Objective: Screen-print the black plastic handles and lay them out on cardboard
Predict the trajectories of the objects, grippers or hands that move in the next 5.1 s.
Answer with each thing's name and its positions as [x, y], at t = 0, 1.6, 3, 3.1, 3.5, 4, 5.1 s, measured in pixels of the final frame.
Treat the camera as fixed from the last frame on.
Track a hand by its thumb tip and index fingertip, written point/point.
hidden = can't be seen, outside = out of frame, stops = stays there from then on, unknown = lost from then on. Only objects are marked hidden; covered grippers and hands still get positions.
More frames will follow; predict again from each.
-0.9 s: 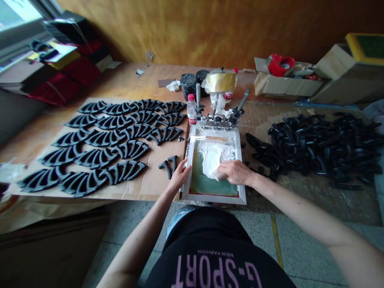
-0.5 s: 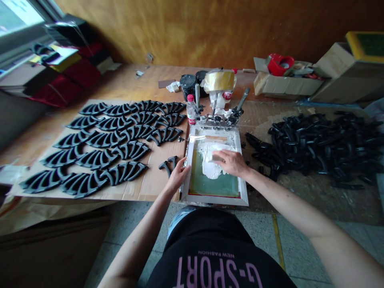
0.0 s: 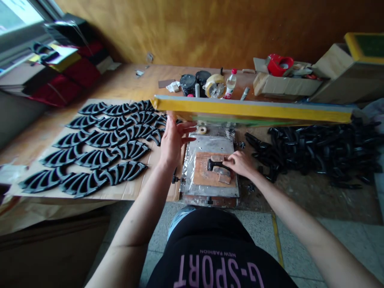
screen-printing frame: [240, 117] [222, 162] [223, 160] [237, 126] [239, 117] [239, 117] [216, 166]
black plastic handle: [216, 165] hidden hidden hidden [161, 172] stops
black plastic handle: hidden hidden hidden [215, 166] [209, 165] [151, 180] [155, 178]
left hand: [168, 117]/[183, 117] [180, 152]/[187, 151] [176, 142]/[187, 146] [169, 119]/[183, 121] [208, 167]/[212, 171] [160, 175]/[164, 185] [189, 168]/[186, 160]

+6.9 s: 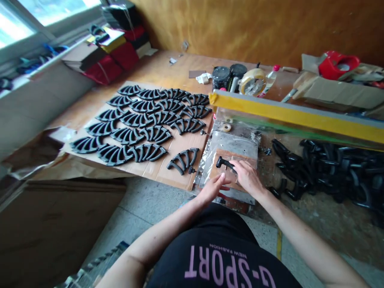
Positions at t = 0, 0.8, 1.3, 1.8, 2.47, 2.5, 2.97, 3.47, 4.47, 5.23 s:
screen-printing frame: [285, 120] [285, 120] [285, 120] [285, 120] [285, 120] [285, 120] [285, 120] [237, 167] [233, 167] [263, 121]
ink-covered squeegee: hidden hidden [260, 111] [260, 111] [260, 111] [260, 111] [260, 111] [260, 111] [243, 162] hidden
black plastic handle: [194, 155] [194, 150] [196, 138] [191, 137] [197, 140] stops
black plastic handle: [187, 158] [188, 152] [191, 140] [185, 138] [190, 141] stops
black plastic handle: [181, 162] [182, 155] [186, 142] [180, 139] [185, 141] stops
black plastic handle: [175, 166] [176, 160] [180, 145] [175, 142] [179, 143] stops
black plastic handle: [226, 163] [170, 167] [175, 149] [170, 145] stops
black plastic handle: hidden hidden hidden hidden [283, 184] [284, 184] [235, 165] hidden hidden [230, 163]
left hand: [225, 173]/[228, 177] [178, 164]/[181, 172] [182, 151]/[183, 156] unknown
right hand: [234, 168]/[228, 163] [184, 160]/[188, 158] [189, 146]/[193, 144] [183, 150]/[185, 146] [295, 180]/[289, 173] [295, 179]/[289, 173] [247, 166]/[242, 162] [275, 157]/[272, 155] [238, 166]/[233, 161] [235, 169]/[237, 170]

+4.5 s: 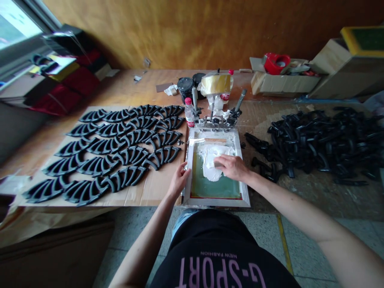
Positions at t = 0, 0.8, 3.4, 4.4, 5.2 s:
screen-printing frame: [216, 168] [227, 122] [224, 162] [243, 121] [223, 163]
ink-covered squeegee: [218, 162] hidden [220, 130] stops
black plastic handle: hidden [214, 165] hidden [172, 180] [172, 180]
left hand: [191, 169]/[188, 163] [205, 161]/[211, 167] [173, 152]/[185, 153] [166, 185]/[166, 191] [173, 155]/[186, 154]
right hand: [217, 167]/[211, 163] [216, 170]/[218, 171] [249, 124]/[250, 119] [261, 176]/[255, 173] [239, 156]/[240, 156]

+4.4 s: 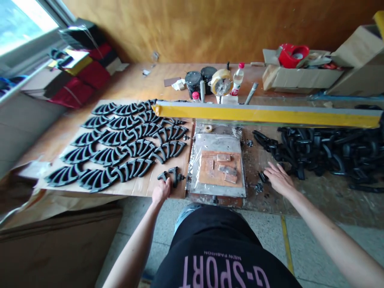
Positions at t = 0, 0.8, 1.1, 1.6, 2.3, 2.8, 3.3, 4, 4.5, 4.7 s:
screen-printing frame: [252, 118] [229, 160] [221, 164] [221, 164] [244, 120] [245, 118] [245, 118] [226, 165] [221, 164] [222, 163]
ink-covered squeegee: [227, 125] [227, 125] [223, 142] [221, 167] [229, 103] [229, 103] [229, 103] [229, 103] [221, 170] [226, 167]
black plastic handle: hidden hidden hidden hidden [223, 164] [190, 179] [165, 181] [164, 177] stops
left hand: [170, 178]/[171, 184] [179, 149]/[191, 148] [196, 169]/[192, 161] [196, 169]/[195, 165] [172, 118]/[185, 117] [188, 172]/[192, 177] [171, 170]/[169, 181] [189, 160]/[192, 157] [195, 169]/[194, 163] [195, 169]/[194, 163]
right hand: [267, 175]/[261, 172] [246, 153]/[246, 153] [226, 146]/[226, 139] [226, 170]/[221, 172] [239, 153]/[243, 154] [227, 170]/[226, 172] [259, 161]/[259, 152] [255, 149]/[249, 145] [226, 170]/[222, 172] [227, 171]/[223, 173]

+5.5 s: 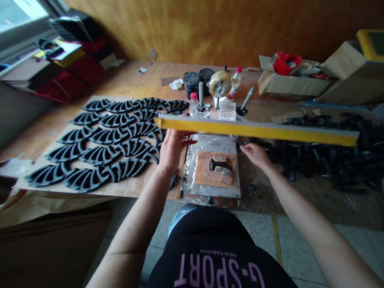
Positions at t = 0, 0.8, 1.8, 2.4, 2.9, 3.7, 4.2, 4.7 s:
screen-printing frame: [243, 128] [252, 123] [224, 163] [217, 165] [217, 165] [253, 117] stops
ink-covered squeegee: [227, 111] [227, 111] [227, 111] [218, 171] [218, 161] [224, 104] hidden hidden
black plastic handle: [160, 177] [160, 177] [160, 177] [160, 177] [160, 177] [160, 177] [149, 179] [145, 176]
black plastic handle: [220, 165] [151, 188] [152, 180] [152, 180] [152, 180] [152, 180] [151, 181] [148, 179]
black plastic handle: hidden hidden hidden hidden hidden [217, 164] [147, 185] [145, 184]
left hand: [172, 120]/[186, 119] [157, 182]/[160, 192] [178, 148]/[189, 149] [191, 168]/[190, 163] [191, 167]/[190, 164] [187, 133]/[196, 133] [155, 182]/[162, 187] [152, 179]/[156, 189]
right hand: [241, 147]/[243, 149] [281, 177]/[274, 175] unknown

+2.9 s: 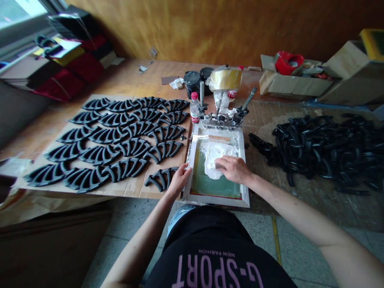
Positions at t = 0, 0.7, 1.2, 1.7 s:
screen-printing frame: [218, 166] [254, 117] stops
ink-covered squeegee: [220, 163] [226, 105] hidden hidden
black plastic handle: [162, 176] [162, 176] [153, 179] [150, 176]
black plastic handle: hidden [218, 165] [147, 186] [145, 184]
left hand: [191, 168]/[190, 164] [188, 134]/[197, 134] [155, 183]/[162, 188] [152, 180]/[156, 189]
right hand: [218, 168]/[214, 164] [226, 167]/[229, 168] [169, 186]/[174, 181] [164, 181]/[171, 174]

